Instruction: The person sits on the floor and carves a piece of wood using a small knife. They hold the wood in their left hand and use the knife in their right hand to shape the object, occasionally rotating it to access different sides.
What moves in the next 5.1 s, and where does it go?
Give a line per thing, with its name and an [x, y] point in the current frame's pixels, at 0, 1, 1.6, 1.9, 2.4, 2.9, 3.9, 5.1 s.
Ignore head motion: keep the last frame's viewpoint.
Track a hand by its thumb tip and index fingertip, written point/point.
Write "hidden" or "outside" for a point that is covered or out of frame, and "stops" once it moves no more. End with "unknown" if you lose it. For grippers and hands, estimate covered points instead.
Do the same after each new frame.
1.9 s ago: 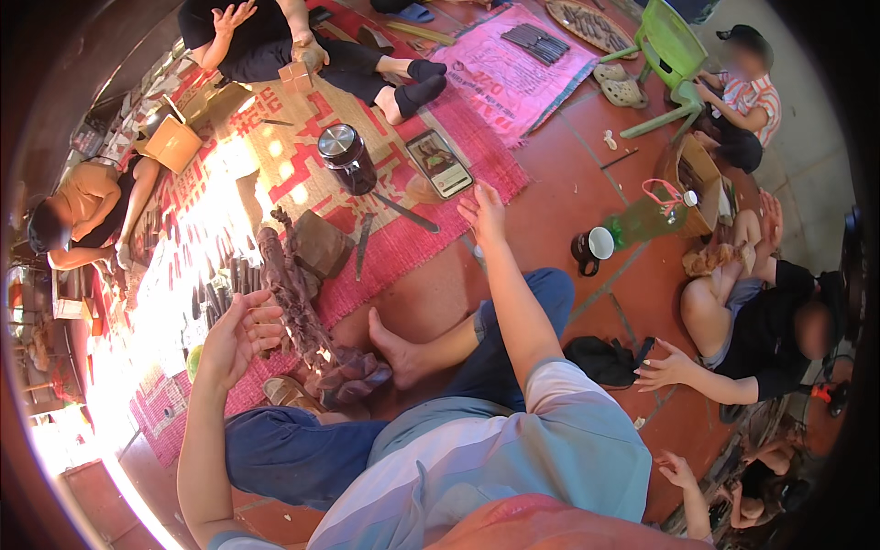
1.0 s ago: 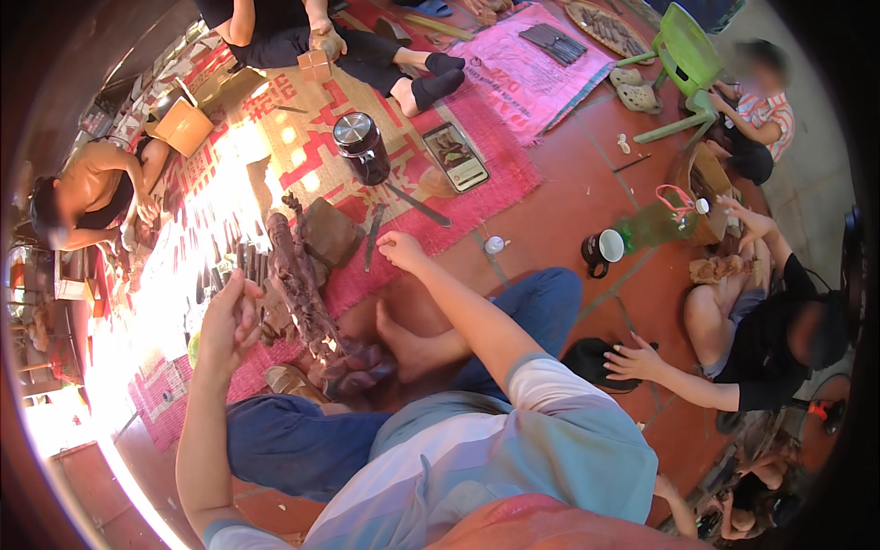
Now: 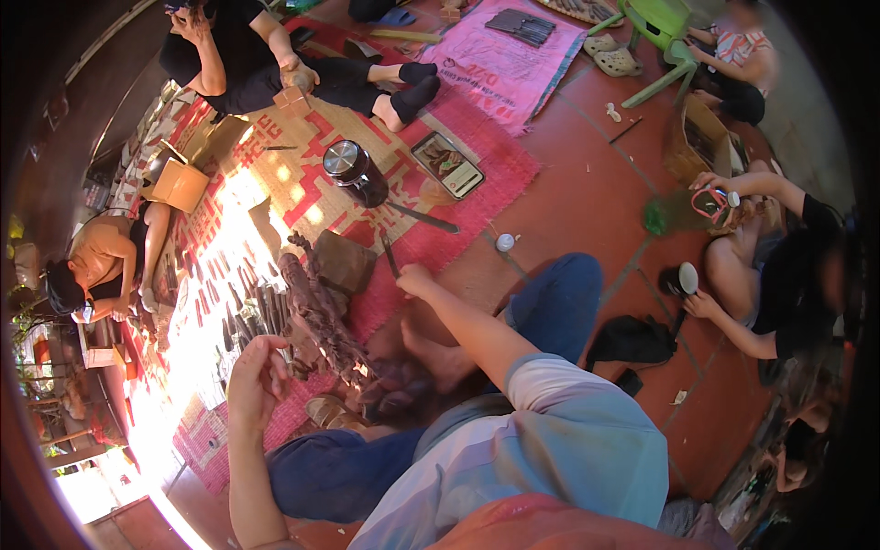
flat metal carving knife: [390, 258] [322, 417] [312, 435] [318, 435] [306, 423] [290, 416] [284, 402] [394, 382]
left hand: [257, 338]/[281, 344] [276, 335]/[288, 330] [292, 344]/[291, 335] [297, 344]/[292, 337] [292, 353]/[289, 345] [289, 348]/[287, 341] [287, 342]/[285, 337] [291, 376]/[298, 367]
right hand: [398, 286]/[399, 283] [375, 377]/[367, 365] [363, 398]/[358, 391] [366, 401]/[364, 392] [424, 198]/[426, 198] [467, 157]/[459, 146] [454, 206]/[455, 186] [421, 348]/[420, 343]

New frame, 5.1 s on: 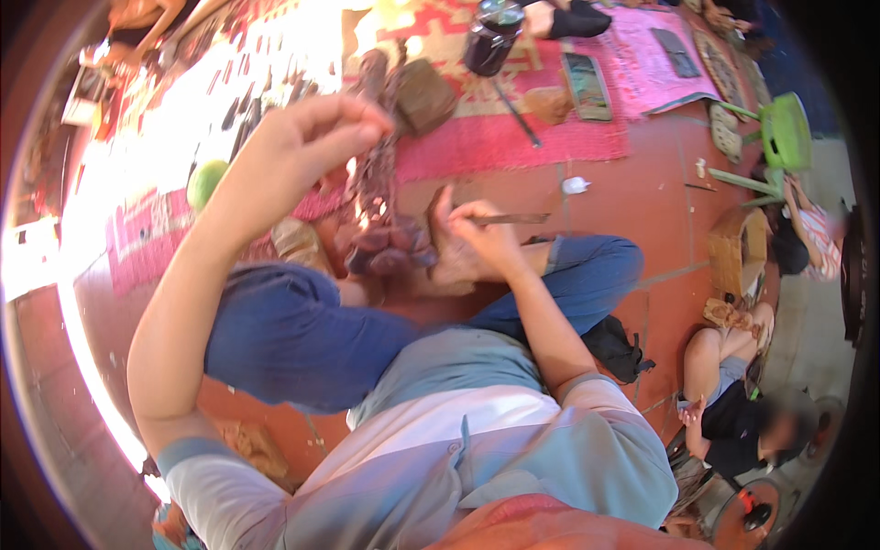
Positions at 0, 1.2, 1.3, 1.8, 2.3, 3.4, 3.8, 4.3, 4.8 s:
flat metal carving knife: [506, 219] [467, 231] [460, 234] [452, 254] [431, 276] [401, 317] [416, 329] [422, 321] [444, 304]
left hand: [372, 135]/[376, 136] [373, 327]/[385, 333] [399, 316]/[403, 306] [414, 289]/[411, 267] [430, 298]/[439, 304] [391, 268]/[395, 245] [400, 280]/[399, 258] [400, 276]/[403, 254] [414, 279]/[416, 264]
right hand: [455, 224]/[456, 218] [440, 235]/[436, 228] [436, 239]/[432, 231] [434, 264]/[430, 262] [436, 269]/[422, 258] [382, 327]/[401, 322] [394, 330]/[412, 327] [396, 322]/[417, 318] [423, 303]/[421, 291]

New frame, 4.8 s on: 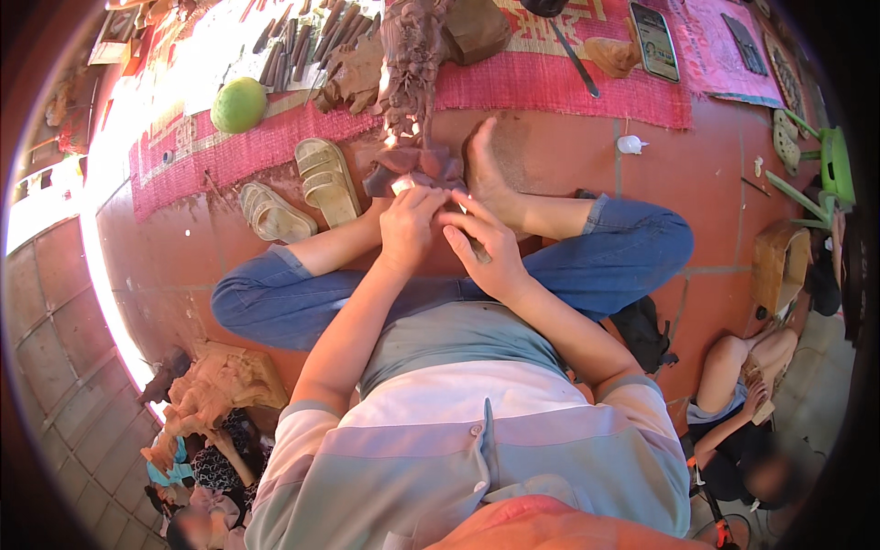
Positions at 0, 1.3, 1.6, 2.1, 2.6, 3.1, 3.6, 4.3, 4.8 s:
flat metal carving knife: [470, 241] [474, 233] [474, 219] [473, 236] [484, 233] [456, 213] [463, 240] [449, 237] [452, 221]
carved dark wooden statue: [411, 85] [417, 73] [416, 68] [414, 76] [410, 80] stops
left hand: [441, 209]/[445, 193] [443, 201]/[449, 187] [440, 189]/[445, 174] [441, 202]/[452, 185] [454, 207]/[459, 194] [438, 202]/[441, 179] [444, 217]/[450, 198] [441, 211]/[436, 191] [438, 206]/[437, 184]
right hand: [447, 235]/[447, 222] [458, 231]/[449, 209] [459, 219]/[449, 197] [459, 234]/[451, 213] [471, 233]/[459, 219] [452, 230]/[440, 213] [457, 246]/[445, 230] [448, 248]/[430, 231] [450, 235]/[435, 218]

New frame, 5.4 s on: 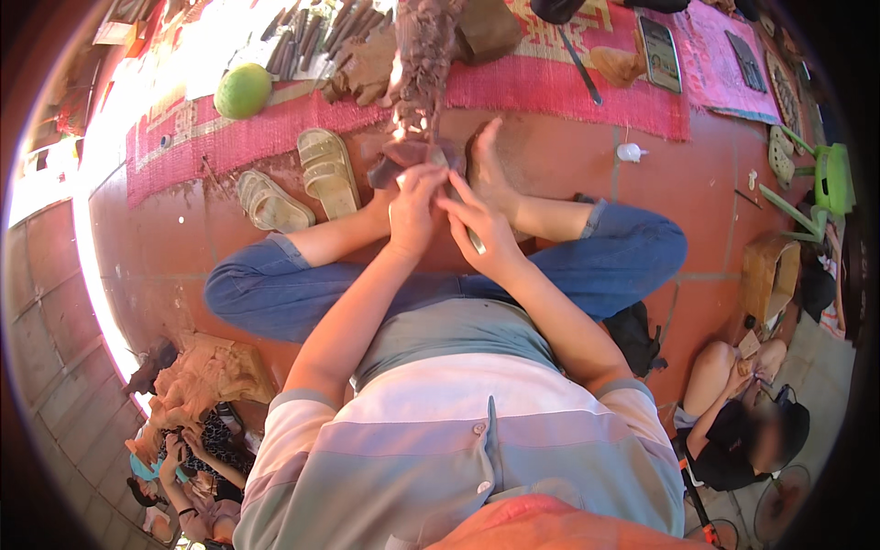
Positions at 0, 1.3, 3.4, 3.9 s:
flat metal carving knife: [459, 206] [449, 231] [456, 224] [438, 241]
left hand: [442, 194]/[443, 171] [421, 202]/[428, 184] [424, 200]/[431, 186] [421, 209]/[427, 190]
right hand: [457, 224]/[444, 207] [439, 234]/[429, 209] [443, 223]/[433, 200] [427, 241]/[420, 219]

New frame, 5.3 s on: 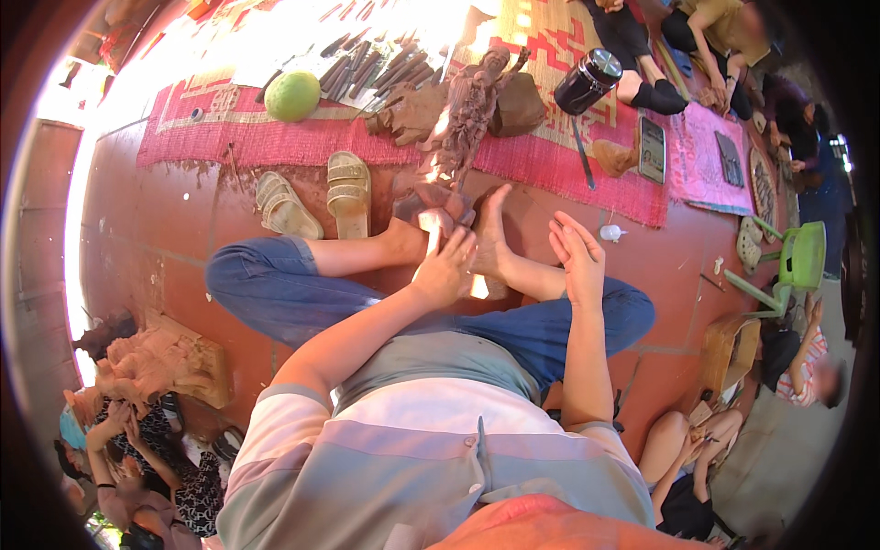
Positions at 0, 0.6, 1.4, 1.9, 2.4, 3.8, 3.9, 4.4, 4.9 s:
flat metal carving knife: [572, 243] [548, 243] [508, 252] [520, 244] [484, 214] [495, 206] [496, 204] [472, 199] [459, 202]
left hand: [468, 282]/[473, 247] [386, 207]/[386, 171] [426, 209]/[414, 177] [411, 212]/[402, 180] [415, 208]/[401, 179] [470, 255]/[445, 197] [479, 253]/[454, 193] [466, 249]/[434, 201] [435, 260]/[429, 219]
right hand: [568, 229]/[561, 216] [562, 242]/[550, 231] [515, 254]/[513, 239] [526, 243]/[517, 229] [486, 219]/[486, 206] [465, 205]/[464, 202] [468, 203]/[468, 200] [450, 199]/[449, 197] [433, 201]/[429, 203]

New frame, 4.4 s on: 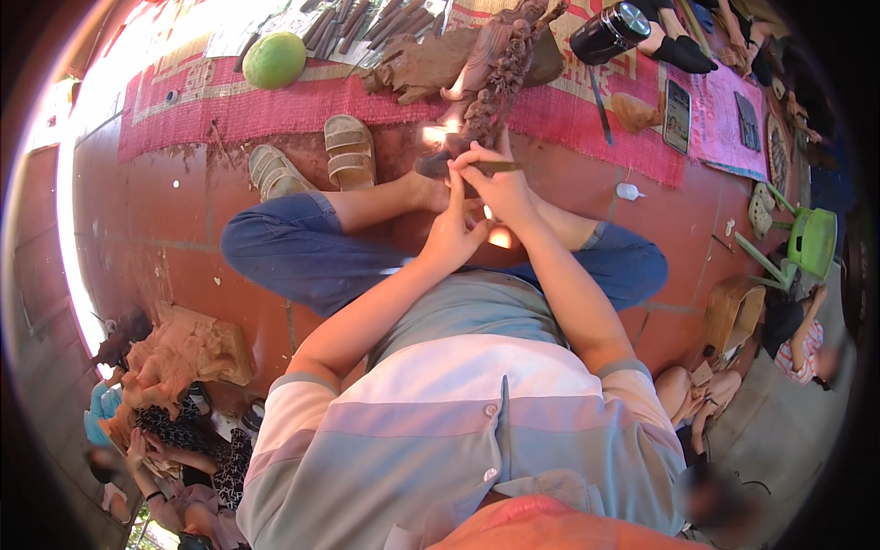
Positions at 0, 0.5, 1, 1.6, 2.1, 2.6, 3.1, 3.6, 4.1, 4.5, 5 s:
flat metal carving knife: [491, 166] [476, 168] [447, 138] [445, 138] [407, 149] [454, 155] [498, 163] [503, 140] [483, 150] [496, 136] [468, 139]
carved dark wooden statue: [488, 91] [489, 85] [477, 81] [467, 72] [463, 76] [478, 79] [492, 86] stops
left hand: [485, 218]/[448, 167] [451, 229]/[443, 184] [404, 183]/[402, 160] [375, 160]/[396, 168] [373, 160]/[394, 167] [393, 159]/[411, 153] [412, 168]/[434, 165] [415, 165]/[437, 161] [413, 164]/[436, 162] stops
right hand: [467, 167]/[465, 164] [448, 168]/[444, 170] [447, 147]/[442, 148] [443, 144]/[440, 144] [432, 148]/[427, 148] [441, 166]/[437, 168] [462, 157]/[458, 160] [459, 145]/[459, 148] [446, 153]/[447, 152] [458, 140]/[459, 142] [445, 149]/[446, 148]

